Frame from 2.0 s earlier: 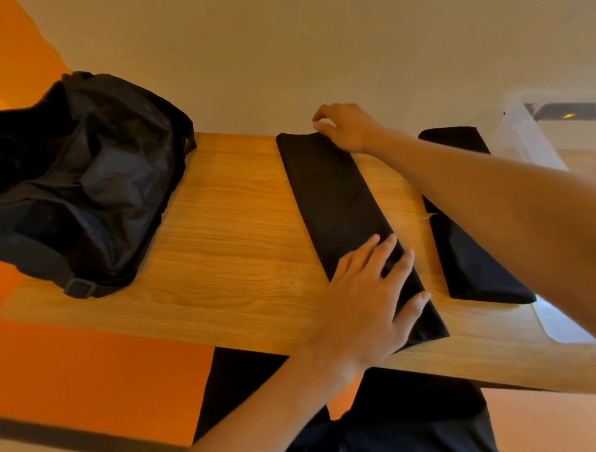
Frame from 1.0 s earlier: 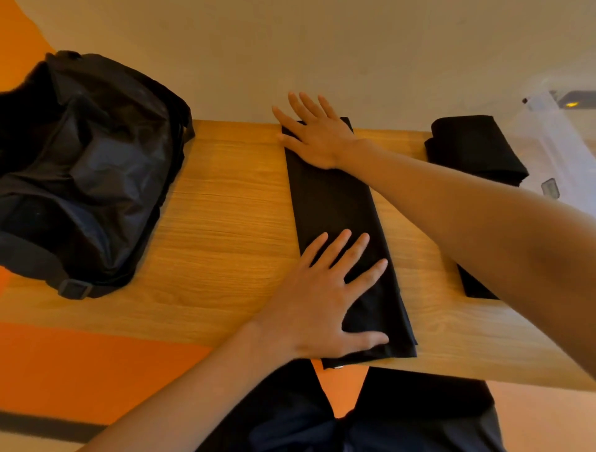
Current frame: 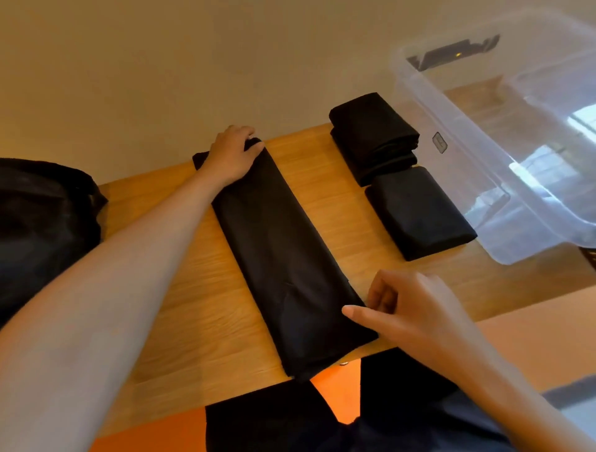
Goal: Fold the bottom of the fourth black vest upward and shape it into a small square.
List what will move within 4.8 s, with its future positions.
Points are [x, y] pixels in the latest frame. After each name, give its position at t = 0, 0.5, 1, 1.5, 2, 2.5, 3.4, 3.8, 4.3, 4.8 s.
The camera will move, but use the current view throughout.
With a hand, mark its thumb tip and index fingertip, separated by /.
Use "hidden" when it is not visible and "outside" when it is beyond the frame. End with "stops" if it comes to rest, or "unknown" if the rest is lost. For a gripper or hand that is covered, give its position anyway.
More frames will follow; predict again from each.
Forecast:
black vest: [277, 252] [281, 246] [281, 243] [284, 249] [278, 241] [278, 268] [278, 286] [264, 283] [267, 237] [263, 233]
left hand: [260, 144]/[252, 132] [247, 124]/[244, 122] [243, 125]/[243, 122] [287, 159]/[282, 143] [342, 377]/[317, 297] [279, 371]/[304, 344] [275, 374]/[291, 359] [262, 344]/[266, 340] [236, 244]/[243, 267] [246, 260]/[245, 242]
right hand: [344, 310]/[371, 310] [352, 321]/[375, 321] [362, 307]/[378, 314] [368, 290]/[376, 283] [348, 347]/[339, 278] [360, 363]/[334, 329] [360, 361]/[344, 349] [331, 317]/[334, 312] [291, 231]/[303, 243] [276, 240]/[275, 216]

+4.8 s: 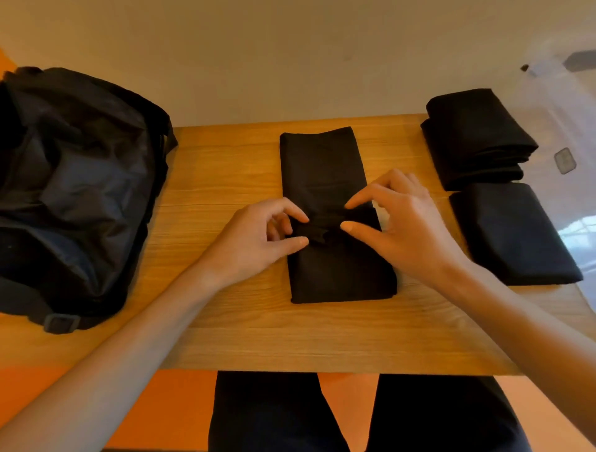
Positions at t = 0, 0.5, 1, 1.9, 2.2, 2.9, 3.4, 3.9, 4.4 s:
left hand: [306, 236]/[310, 217] [308, 228]/[309, 217] [307, 222]/[312, 216] [312, 248]/[314, 207] [310, 218]/[308, 213] [306, 216]/[308, 213] [300, 210]/[301, 209] [292, 224]/[294, 221] [304, 203]/[309, 205]
right hand: [346, 223]/[349, 199] [328, 228]/[332, 230] [327, 232]/[328, 225] [357, 214]/[356, 204] [363, 207]/[360, 200] [349, 247]/[349, 241] [348, 249]/[348, 243] stops

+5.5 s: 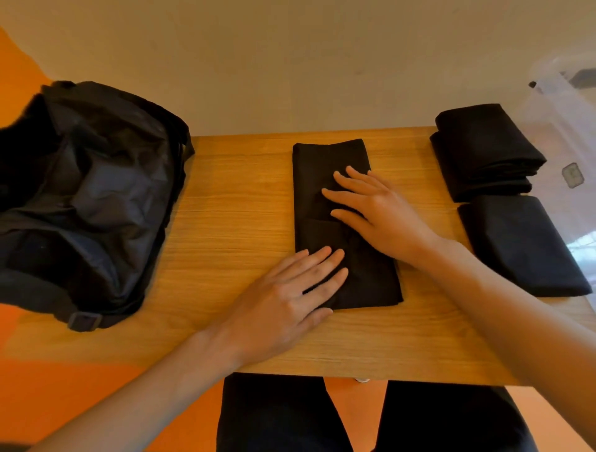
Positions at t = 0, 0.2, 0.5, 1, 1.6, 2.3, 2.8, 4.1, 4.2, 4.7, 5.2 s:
black vest: [340, 226] [340, 225] [341, 227] [339, 223] [341, 231] [340, 228] [340, 225] [343, 243] [345, 244] stops
left hand: [330, 306]/[343, 267] [340, 326]/[342, 272] [336, 318]/[342, 267] [320, 265]/[310, 212] [308, 147]/[291, 147] [310, 152]/[311, 130] [315, 145]/[310, 123] [323, 182]/[328, 165] [338, 188]/[334, 163] [341, 189]/[342, 185] [338, 205]/[343, 186]
right hand: [337, 210]/[324, 187] [313, 241]/[289, 222] [325, 198]/[307, 174] [371, 255]/[373, 206] [341, 139]/[366, 155] [329, 153]/[340, 153] [339, 148]/[340, 147] [374, 174]/[362, 158] [363, 178]/[349, 163] [365, 180]/[353, 172] [365, 184]/[351, 167]

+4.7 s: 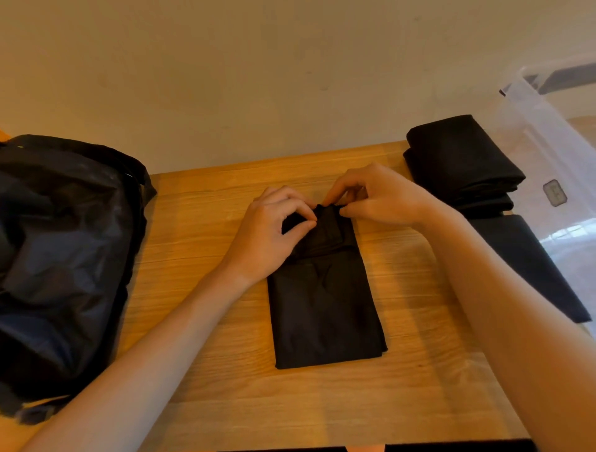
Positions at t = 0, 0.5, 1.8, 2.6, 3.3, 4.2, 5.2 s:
black vest: [321, 284] [321, 287] [320, 291] [323, 292] [322, 294] stops
left hand: [313, 223]/[313, 218] [312, 241]/[315, 219] [268, 225]/[283, 208] [278, 232]/[297, 213] [279, 230]/[309, 220] [273, 231]/[303, 212] [313, 238]/[314, 197]
right hand: [338, 209]/[324, 203] [339, 213]/[322, 197] [357, 203]/[361, 191] [339, 223]/[323, 214] [352, 227]/[340, 195] [346, 236]/[352, 212] [327, 220]/[325, 196]

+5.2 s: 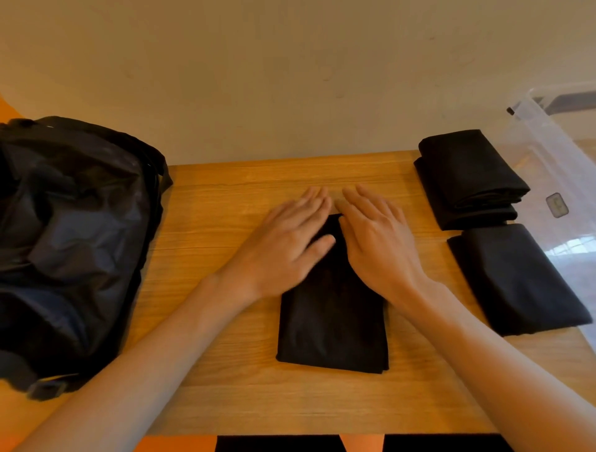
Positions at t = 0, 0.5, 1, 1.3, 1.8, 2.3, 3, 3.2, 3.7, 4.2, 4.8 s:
black vest: [332, 293] [331, 292] [333, 290] [330, 292] [329, 297] [326, 303] [329, 331] [324, 299] [320, 267] [314, 270] [313, 268]
left hand: [331, 234]/[331, 196] [315, 225]/[311, 183] [297, 234]/[293, 192] [314, 267]/[314, 223] [312, 373]/[326, 305] [293, 352]/[299, 341] [298, 355]/[312, 314] [286, 270]/[287, 240] [279, 226]/[281, 223] [310, 265]/[296, 224] [314, 264]/[302, 210]
right hand: [342, 218]/[339, 197] [340, 217]/[352, 177] [349, 228]/[367, 188] [330, 237]/[339, 197] [350, 354]/[338, 281] [364, 361]/[352, 332] [374, 354]/[363, 326] [354, 266]/[357, 233] [338, 225]/[338, 215] [319, 255]/[321, 212] [317, 259]/[318, 212]

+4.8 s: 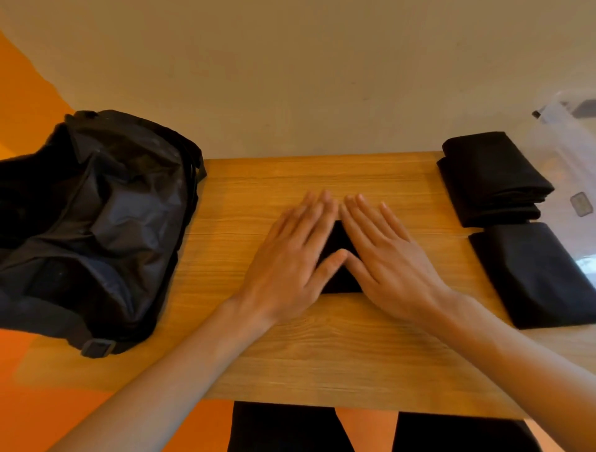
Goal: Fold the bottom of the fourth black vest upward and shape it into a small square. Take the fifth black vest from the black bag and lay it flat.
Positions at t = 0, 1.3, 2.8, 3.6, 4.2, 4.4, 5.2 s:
black vest: [339, 253] [369, 242] [558, 259] [533, 247] [533, 247] hidden hidden
left hand: [341, 249]/[330, 201] [363, 220]/[365, 212] [560, 207]/[543, 203] [512, 251]/[510, 217] [119, 217]/[109, 174] [46, 253]/[36, 213] [47, 245]/[30, 235]
right hand: [342, 246]/[345, 203] [400, 222]/[386, 214] outside [538, 303]/[560, 253] [136, 152]/[156, 121] [78, 187]/[81, 160] [63, 188]/[79, 193]

